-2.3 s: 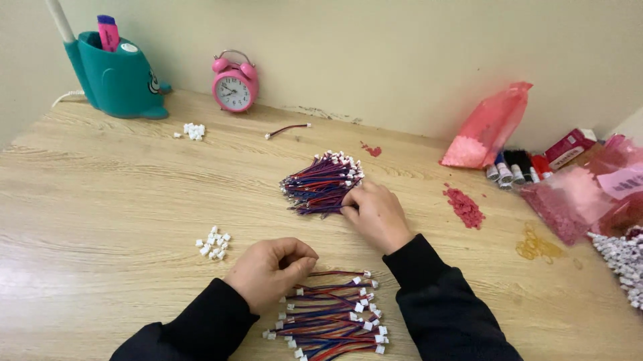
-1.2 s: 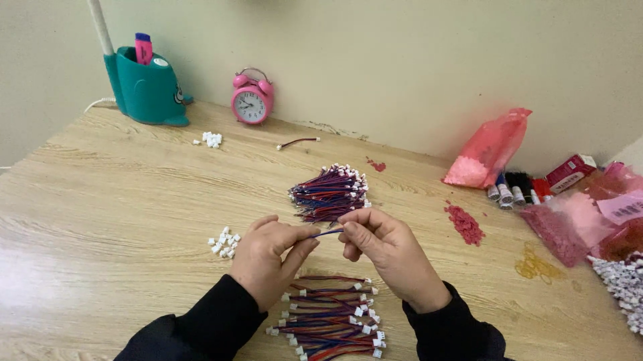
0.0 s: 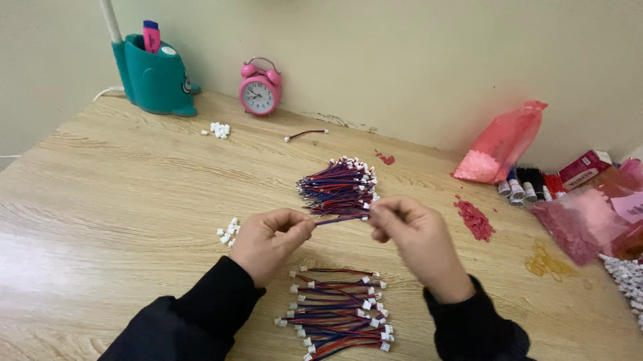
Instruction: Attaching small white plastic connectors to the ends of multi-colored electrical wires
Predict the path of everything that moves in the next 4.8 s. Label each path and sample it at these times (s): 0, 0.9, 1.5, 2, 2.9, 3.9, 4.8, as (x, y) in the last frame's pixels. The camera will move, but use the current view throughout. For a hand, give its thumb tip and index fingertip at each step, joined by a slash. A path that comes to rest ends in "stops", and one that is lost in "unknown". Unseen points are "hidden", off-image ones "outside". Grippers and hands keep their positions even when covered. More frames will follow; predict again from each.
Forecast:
red and blue wire: (340, 220) (352, 235) (345, 241) (346, 232) (345, 244) stops
small white plastic connector: hidden hidden hidden hidden (226, 236) (317, 239) (317, 243)
left hand: (309, 226)/(313, 225) (312, 223)/(320, 219) (318, 231)/(321, 232) (327, 232)/(325, 233) (225, 232)/(226, 231) (313, 238)/(321, 235) (311, 241)/(321, 236)
right hand: (375, 211)/(371, 208) (343, 236)/(339, 237) (334, 239)/(331, 242) (340, 239)/(334, 233) (330, 244)/(330, 250) stops

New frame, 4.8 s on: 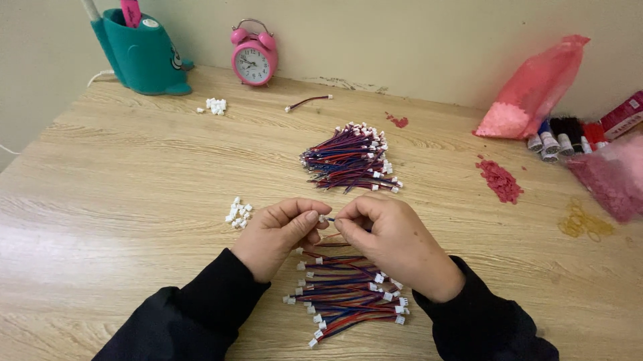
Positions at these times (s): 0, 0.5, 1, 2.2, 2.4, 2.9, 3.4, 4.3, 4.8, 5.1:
red and blue wire: (352, 222) (354, 227) (349, 226) (339, 217) (334, 212) (336, 213) (336, 214) (353, 234) (347, 246) (347, 246)
small white plastic connector: (323, 218) (329, 221) (322, 220) (314, 212) (309, 209) (312, 212) (314, 214) (318, 227) hidden hidden
left hand: (316, 216)/(327, 210) (319, 218)/(327, 212) (318, 217)/(323, 208) (308, 207)/(317, 210) (304, 204)/(312, 205) (306, 208)/(310, 198) (307, 210)/(311, 199) (318, 224)/(321, 214) (327, 236)/(329, 239) (327, 237)/(330, 238)
right hand: (339, 220)/(337, 223) (339, 223)/(342, 230) (336, 224)/(337, 229) (328, 224)/(325, 227) (318, 235)/(316, 234) (332, 218)/(335, 221) (336, 218)/(338, 222) (381, 184)/(376, 178) (388, 159)/(381, 153) (390, 151)/(378, 146)

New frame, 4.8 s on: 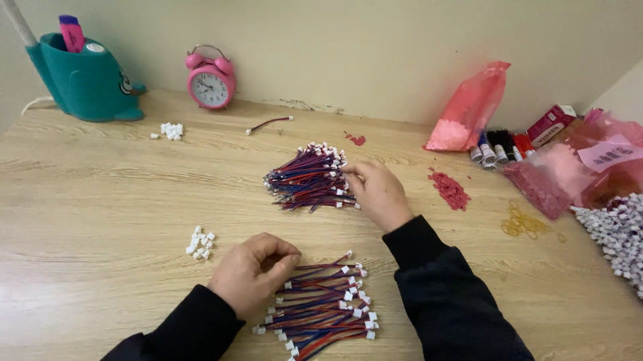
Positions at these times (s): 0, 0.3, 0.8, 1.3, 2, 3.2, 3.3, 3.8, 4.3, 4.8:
red and blue wire: hidden (322, 170) (317, 183) (280, 236) (280, 249) (310, 240) (313, 237) (310, 247) (310, 241) (315, 239)
left hand: (294, 259)/(296, 261) (295, 259)/(297, 260) (277, 234)/(279, 221) (296, 247)/(291, 217) (297, 249)/(301, 245) (281, 237)/(284, 232) (276, 234)/(282, 229) (282, 238)/(285, 243) stops
right hand: (349, 177)/(342, 171) (351, 168)/(339, 164) (350, 189)/(342, 182) (304, 245)/(300, 233) (302, 247)/(298, 238) (307, 241)/(313, 246) (311, 236)/(318, 245) (304, 244)/(311, 259) (303, 240)/(298, 243) (309, 239)/(305, 229)

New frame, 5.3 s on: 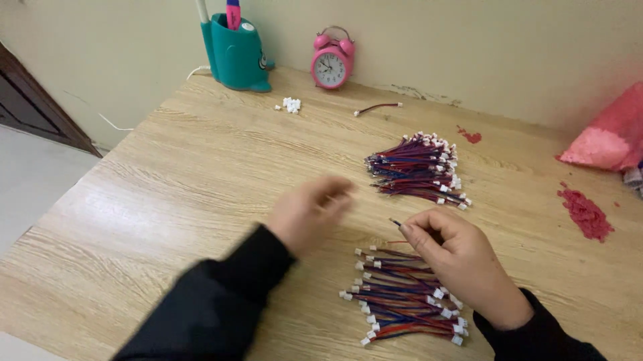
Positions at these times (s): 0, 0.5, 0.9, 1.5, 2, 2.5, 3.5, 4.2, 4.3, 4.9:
small white plastic connector: hidden hidden hidden hidden (364, 198) (382, 224) (382, 230) stops
left hand: (351, 203)/(353, 193) (299, 211)/(297, 206) (296, 202)/(299, 197) (311, 197)/(304, 204) (356, 197)/(360, 191) (375, 223)/(376, 210) (378, 229)/(383, 224) stops

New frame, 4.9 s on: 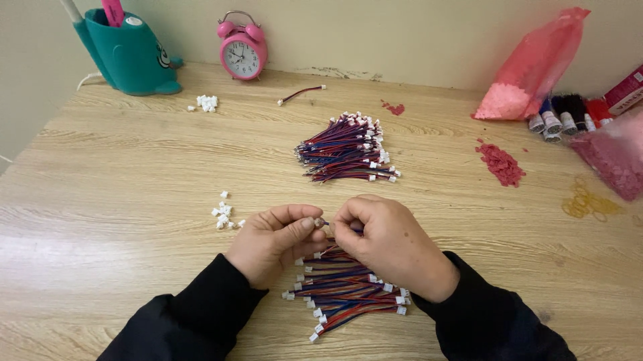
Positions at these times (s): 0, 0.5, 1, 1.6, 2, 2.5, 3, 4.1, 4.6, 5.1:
red and blue wire: (350, 228) (350, 228) (349, 224) (341, 218) (341, 218) (340, 216) (341, 217) (347, 240) stops
red and blue wire: hidden hidden hidden hidden hidden hidden hidden (340, 148) (350, 139) (333, 198)
small white plastic connector: (318, 223) (321, 224) (318, 220) (314, 214) (316, 217) (316, 218) (318, 218) hidden (311, 243) (311, 243)
left hand: (314, 223)/(320, 216) (315, 227)/(320, 219) (317, 223)/(322, 217) (310, 215)/(315, 208) (312, 218)/(318, 213) (310, 217)/(317, 212) (312, 218)/(319, 213) (320, 226)/(324, 227) (303, 206)/(301, 180) (357, 197)/(363, 196)
right hand: (335, 225)/(341, 234) (338, 227)/(343, 234) (333, 223)/(336, 229) (327, 222)/(322, 226) (330, 220)/(337, 226) (334, 216)/(339, 224) (333, 213)/(339, 223) (360, 146)/(361, 141) (376, 138)/(381, 128) (360, 206)/(358, 185)

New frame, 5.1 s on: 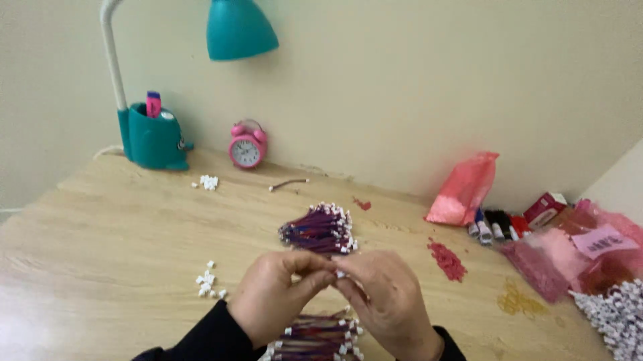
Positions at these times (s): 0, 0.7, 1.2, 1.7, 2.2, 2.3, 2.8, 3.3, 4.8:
red and blue wire: (315, 273) (331, 270) (328, 295) (335, 284) (334, 282) (334, 282) (335, 290) (337, 297) (333, 297)
left hand: (333, 275)/(338, 274) (300, 274)/(297, 283) (316, 292)/(314, 300) (313, 282)/(317, 279) (311, 276)/(312, 286) (311, 276)/(312, 286) (314, 285)/(316, 288) (222, 265)/(211, 262) (302, 287)/(303, 286)
right hand: (336, 280)/(336, 262) (373, 264)/(370, 261) (318, 297)/(327, 306) (331, 283)/(338, 298) (328, 283)/(331, 296) (328, 282)/(333, 297) (328, 294)/(324, 297) (325, 294)/(325, 304) (327, 297)/(328, 306)

